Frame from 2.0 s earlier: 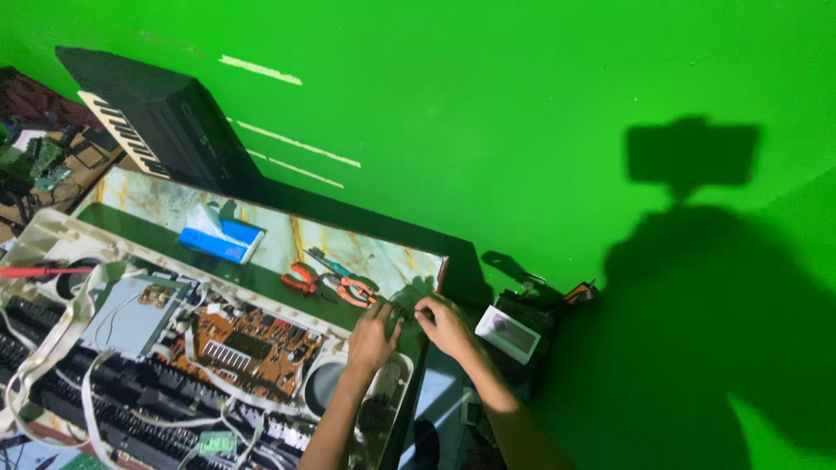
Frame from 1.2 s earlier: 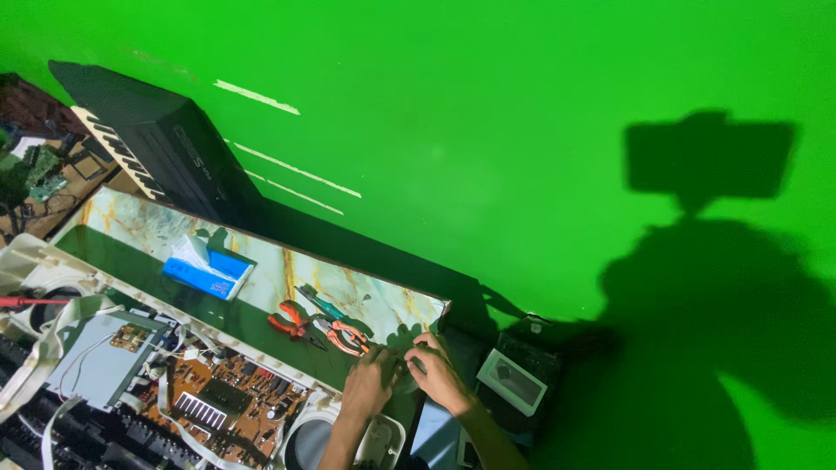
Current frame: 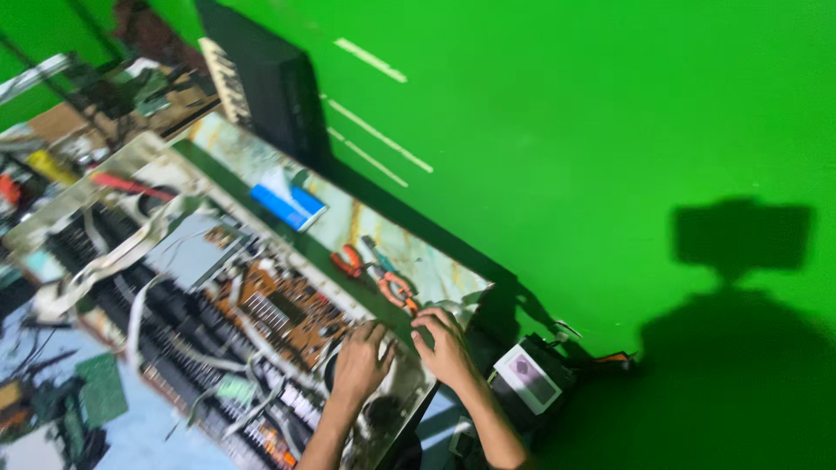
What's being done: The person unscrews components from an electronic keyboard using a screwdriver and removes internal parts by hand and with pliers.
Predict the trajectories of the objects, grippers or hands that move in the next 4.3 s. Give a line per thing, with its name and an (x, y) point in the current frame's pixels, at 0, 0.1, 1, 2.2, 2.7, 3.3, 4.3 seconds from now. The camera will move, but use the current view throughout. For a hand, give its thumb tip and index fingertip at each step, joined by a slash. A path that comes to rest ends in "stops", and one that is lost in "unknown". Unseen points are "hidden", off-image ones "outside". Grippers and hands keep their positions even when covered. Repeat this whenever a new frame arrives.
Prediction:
left hand: (395, 346)/(385, 325) (368, 360)/(360, 341) outside outside outside outside outside
right hand: (415, 333)/(416, 325) (393, 345)/(393, 333) outside outside outside outside outside

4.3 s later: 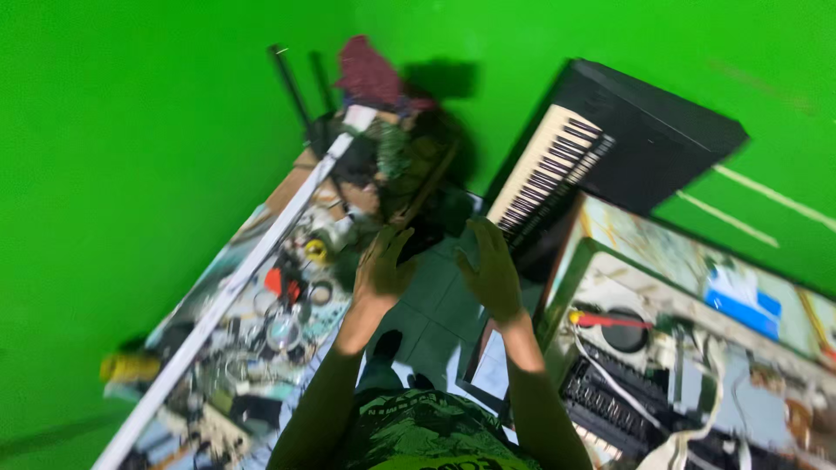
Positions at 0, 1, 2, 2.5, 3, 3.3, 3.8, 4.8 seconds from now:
red screwdriver with yellow cap: (604, 320) (604, 320) (604, 320) (651, 288) (711, 284) (713, 293) (713, 292) (707, 288)
left hand: (413, 264)/(407, 231) (515, 238)/(531, 230) (605, 298)/(615, 304) (598, 298)/(605, 303) (575, 280)/(575, 294) (598, 277)/(606, 294) (581, 304)/(594, 310) (574, 307)/(591, 309)
right hand: (456, 252)/(470, 221) (522, 245)/(553, 245) (591, 299)/(601, 313) (592, 307)/(597, 322) (645, 298)/(663, 308) (646, 308)/(666, 317) (671, 311)/(650, 312) (674, 305)/(644, 306)

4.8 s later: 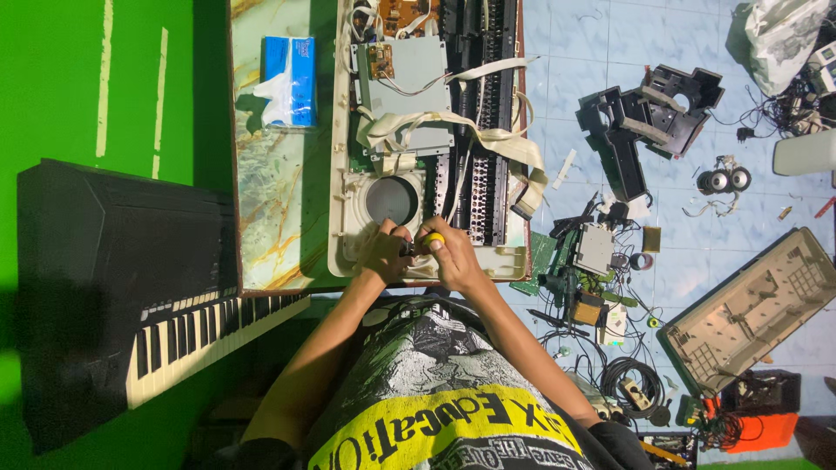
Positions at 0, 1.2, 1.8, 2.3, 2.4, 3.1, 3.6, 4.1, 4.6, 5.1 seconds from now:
red screwdriver with yellow cap: (428, 243) (416, 250) (409, 251) (409, 240) (413, 243) (403, 236) (396, 231) (387, 227) hidden hidden
left hand: (413, 262)/(406, 240) (402, 252)/(413, 248) (404, 248)/(411, 247) (408, 248)/(415, 240) (406, 247)/(408, 242) (402, 233)/(399, 237) (390, 248)/(391, 242) (386, 247)/(390, 236) (382, 234)/(388, 230) (381, 233)/(391, 227)
right hand: (438, 239)/(423, 237) (424, 254)/(418, 249) (402, 259)/(413, 240) (403, 248)/(420, 231) (405, 246)/(429, 237) (402, 234)/(398, 213) (402, 254)/(408, 229) (400, 247)/(411, 222) (391, 243)/(403, 225) (398, 244)/(395, 204)

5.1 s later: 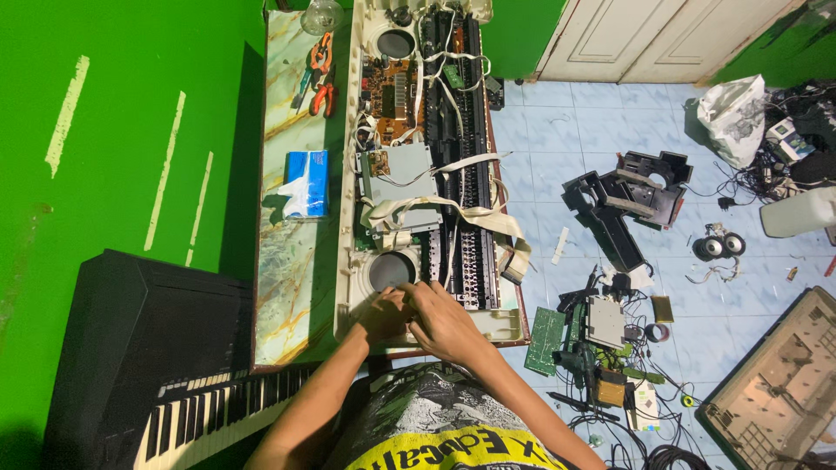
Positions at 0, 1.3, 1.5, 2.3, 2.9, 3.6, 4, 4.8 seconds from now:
red screwdriver with yellow cap: hidden hidden (412, 294) (408, 294) (406, 294) (406, 290) (412, 298) (421, 310)
right hand: (410, 323)/(403, 285) (396, 326)/(394, 299) (407, 322)/(394, 291) (401, 318)/(395, 289) (406, 312)/(402, 278) (407, 308)/(401, 278) (410, 305)/(399, 277) (428, 313)/(418, 296)

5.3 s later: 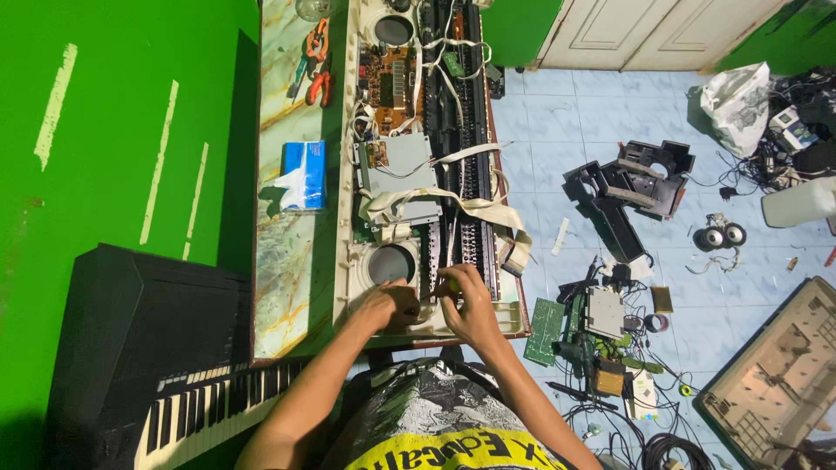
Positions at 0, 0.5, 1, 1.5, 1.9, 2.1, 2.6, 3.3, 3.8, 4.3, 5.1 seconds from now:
red screwdriver with yellow cap: (447, 287) (451, 286) (451, 283) (447, 279) (434, 269) (433, 261) (426, 259) (433, 260) (439, 255) stops
narrow white ribbon cable: (451, 245) (451, 245) (451, 245) (451, 245) (421, 248) (420, 245) (421, 250) stops
left hand: (408, 311)/(417, 306) (415, 312)/(425, 309) (417, 327)/(417, 327) (428, 339)/(419, 327) (416, 310)/(409, 313) (408, 293)/(407, 293) (405, 305)/(409, 300) (412, 323)/(409, 301) (415, 311)/(407, 294) (409, 303)/(404, 290) (406, 315)/(413, 298)
right hand: (446, 296)/(441, 271) (454, 293)/(451, 270) (456, 290)/(454, 266) (455, 284)/(461, 266) (458, 272)/(467, 272) (449, 279)/(465, 277) (451, 289)/(443, 275) (444, 298)/(441, 287) (437, 311)/(433, 305) (440, 313)/(434, 307) (428, 326)/(433, 312)

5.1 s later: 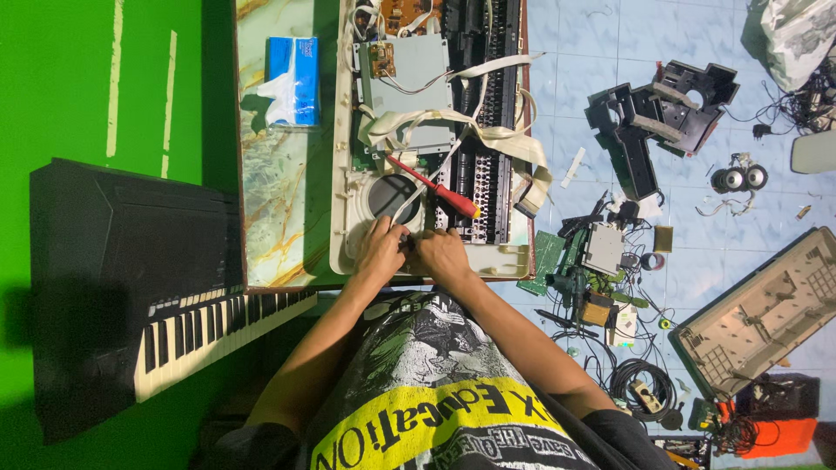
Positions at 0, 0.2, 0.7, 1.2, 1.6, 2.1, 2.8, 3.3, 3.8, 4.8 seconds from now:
small black round tweeter: (406, 243) (406, 242) (405, 238) (407, 235) hidden hidden (405, 246) (428, 251) (514, 260) (659, 166)
left hand: (396, 251)/(404, 233) (395, 249)/(403, 232) (404, 242)/(406, 227) (395, 243)/(408, 226) (395, 245)/(405, 226) (399, 257)/(403, 225) (402, 259)/(405, 233) (432, 246)/(431, 233) (495, 246)/(498, 233) (606, 156)/(610, 152)
right hand: (416, 262)/(423, 248) (412, 264)/(423, 249) (411, 263)/(417, 243) (414, 254)/(417, 250) (415, 254)/(413, 252) (414, 253)/(420, 250) (413, 249)/(419, 241) (448, 240)/(453, 234) (528, 229)/(525, 217) (650, 174)/(637, 162)

